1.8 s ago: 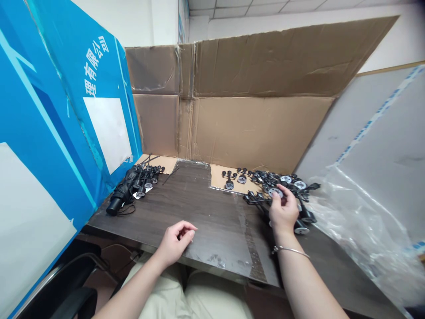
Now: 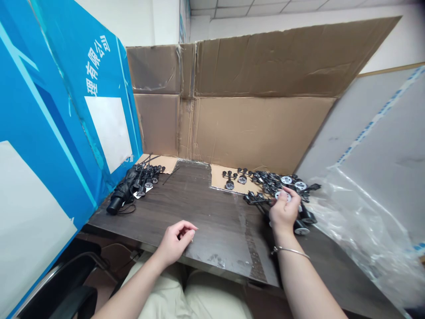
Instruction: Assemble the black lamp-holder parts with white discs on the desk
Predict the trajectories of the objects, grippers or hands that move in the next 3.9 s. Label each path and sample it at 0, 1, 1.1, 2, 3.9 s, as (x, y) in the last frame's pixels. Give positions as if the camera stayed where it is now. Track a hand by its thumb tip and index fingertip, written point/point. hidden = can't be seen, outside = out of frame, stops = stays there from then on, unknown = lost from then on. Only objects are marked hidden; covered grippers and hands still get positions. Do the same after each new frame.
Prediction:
black lamp-holder part with white disc: (284, 196) (277, 198) (278, 197) (275, 193) hidden
right hand: (281, 191)/(282, 186) (264, 193)/(278, 189) (268, 194)/(279, 189) (282, 194)/(279, 185) unknown

